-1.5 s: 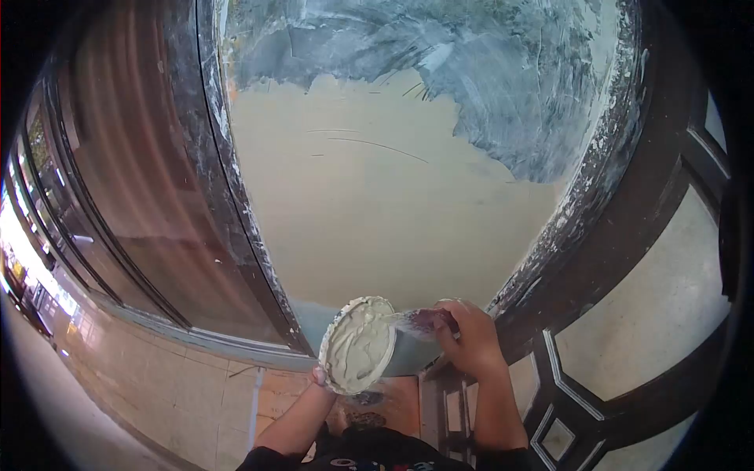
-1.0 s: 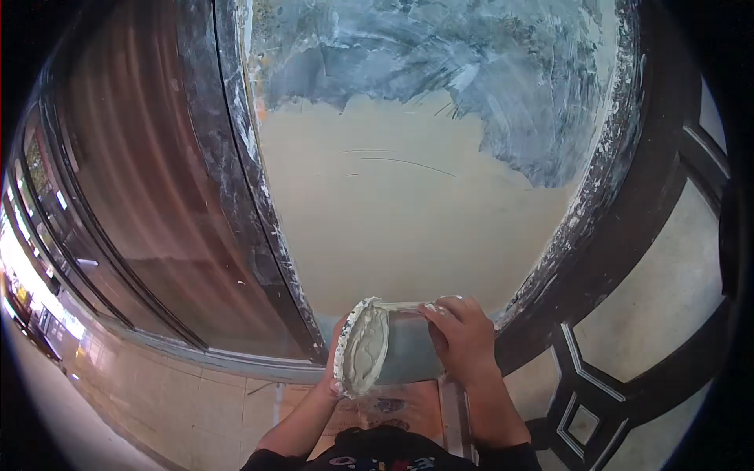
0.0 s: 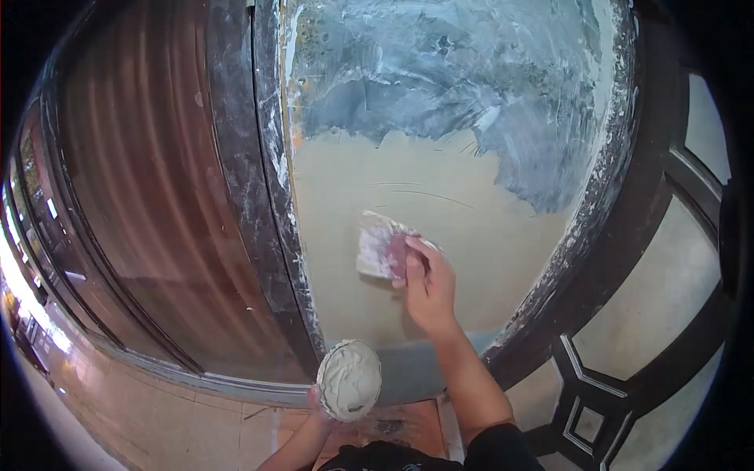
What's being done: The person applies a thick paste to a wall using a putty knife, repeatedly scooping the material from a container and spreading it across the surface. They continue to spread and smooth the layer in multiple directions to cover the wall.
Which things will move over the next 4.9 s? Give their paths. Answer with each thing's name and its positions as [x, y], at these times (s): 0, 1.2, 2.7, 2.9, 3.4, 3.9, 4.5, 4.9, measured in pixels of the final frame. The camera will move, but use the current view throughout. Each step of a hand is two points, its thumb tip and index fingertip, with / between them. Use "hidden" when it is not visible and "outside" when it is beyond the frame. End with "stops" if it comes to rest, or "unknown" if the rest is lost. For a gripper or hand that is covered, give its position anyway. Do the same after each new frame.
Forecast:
round container of paste: [350, 380] hidden [322, 373] [324, 365] [353, 366] [341, 376] [309, 381] [306, 382]
red putty knife: [385, 248] [375, 219] [466, 335] [452, 348] [419, 358] [436, 333] [342, 210] [496, 272]
right hand: [416, 259]/[408, 245] [395, 230]/[401, 230] [459, 319]/[451, 327] [443, 326]/[437, 339] [418, 342]/[429, 343] [450, 325]/[454, 322] [368, 229]/[359, 217] [504, 278]/[505, 271]

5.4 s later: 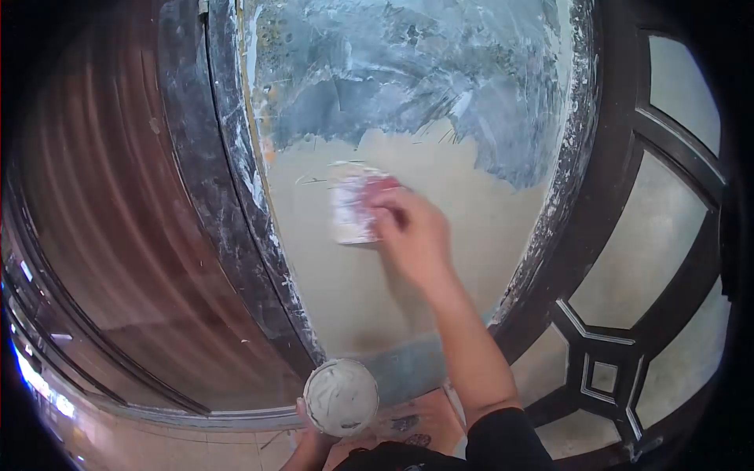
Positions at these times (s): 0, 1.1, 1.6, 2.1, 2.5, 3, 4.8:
round container of paste: [341, 397] [328, 404] [329, 415] [344, 411] [358, 406] [391, 383] [446, 385]
red putty knife: [363, 206] [373, 225] [468, 242] [477, 240] [461, 345] [443, 366] [481, 322]
left hand: [293, 395]/[334, 370] [280, 404]/[322, 380] [282, 418]/[318, 394] unknown
right hand: [390, 219]/[384, 208] [396, 241]/[399, 232] [473, 249]/[478, 250] [478, 247]/[482, 249] [467, 347]/[470, 346] [445, 359]/[452, 360] [494, 315]/[493, 306]

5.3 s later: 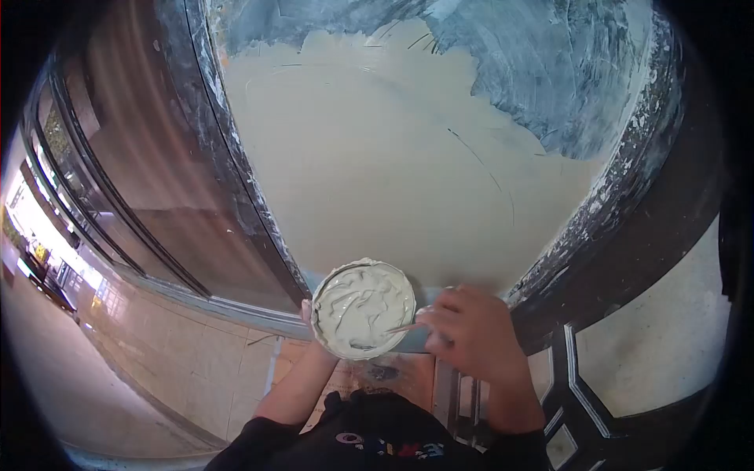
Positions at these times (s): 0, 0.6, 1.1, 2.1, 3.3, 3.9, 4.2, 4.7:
round container of paste: [363, 310] [370, 308] [330, 289] [300, 301] hidden hidden hidden hidden
red putty knife: [410, 326] [425, 284] [416, 265] [511, 56] [493, 91] [493, 89] [477, 147] [524, 94]
left hand: [295, 299]/[355, 264] [307, 303]/[363, 269] [261, 284]/[321, 242] [240, 286]/[301, 257] unknown
right hand: [437, 334]/[425, 317] [447, 293]/[442, 272] [429, 270]/[441, 246] [526, 72]/[530, 45] [522, 87]/[530, 65] [511, 97]/[527, 79] [495, 148]/[505, 124] [542, 96]/[558, 83]

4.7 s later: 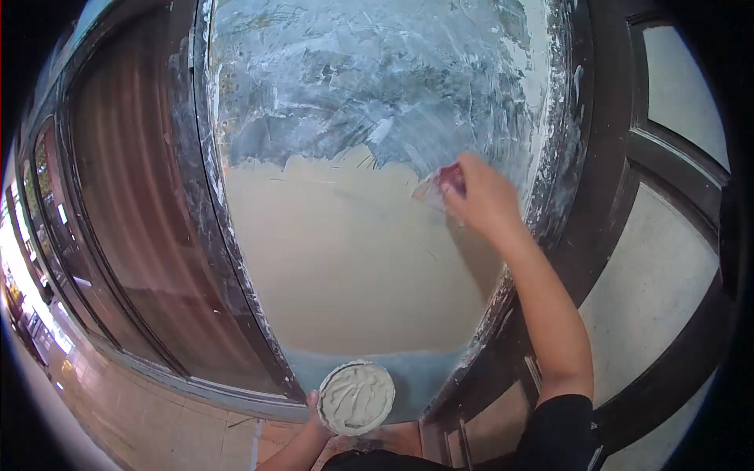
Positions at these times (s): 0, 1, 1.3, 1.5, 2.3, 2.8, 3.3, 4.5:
round container of paste: hidden [319, 386] [307, 379] [296, 362] [287, 363] [313, 369] hidden hidden
red putty knife: [437, 187] [365, 181] [426, 139] [357, 300] [324, 332] [398, 317] [461, 180] [431, 182]
right hand: [450, 186]/[462, 172] [382, 167]/[394, 148] [432, 126]/[453, 119] [368, 292]/[383, 278] [336, 339]/[337, 324] [408, 313]/[415, 314] [468, 172]/[484, 165] [438, 175]/[449, 159]

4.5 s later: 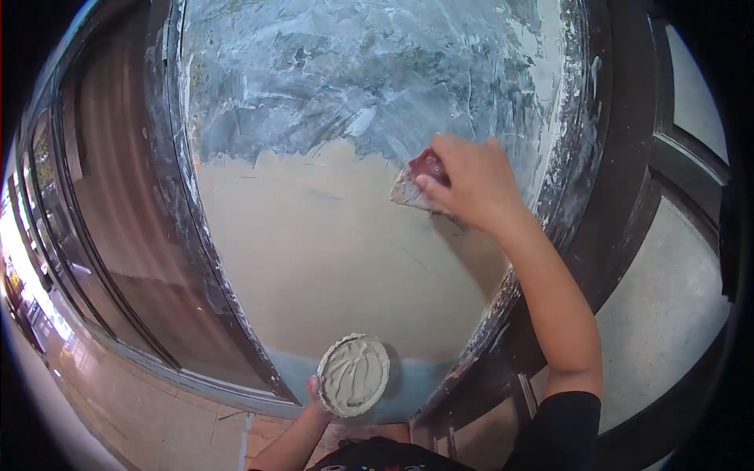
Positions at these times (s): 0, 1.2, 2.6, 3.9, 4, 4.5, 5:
round container of paste: hidden [292, 357] hidden hidden hidden [356, 390] [373, 372]
red putty knife: [418, 184] [355, 354] [409, 330] [445, 255] [425, 239] [453, 309] [435, 357]
right hand: [427, 176]/[441, 157] [370, 350]/[382, 344] [426, 336]/[428, 328] [466, 262]/[474, 242] [447, 247]/[455, 223] [466, 323]/[482, 300] [451, 363]/[453, 351]

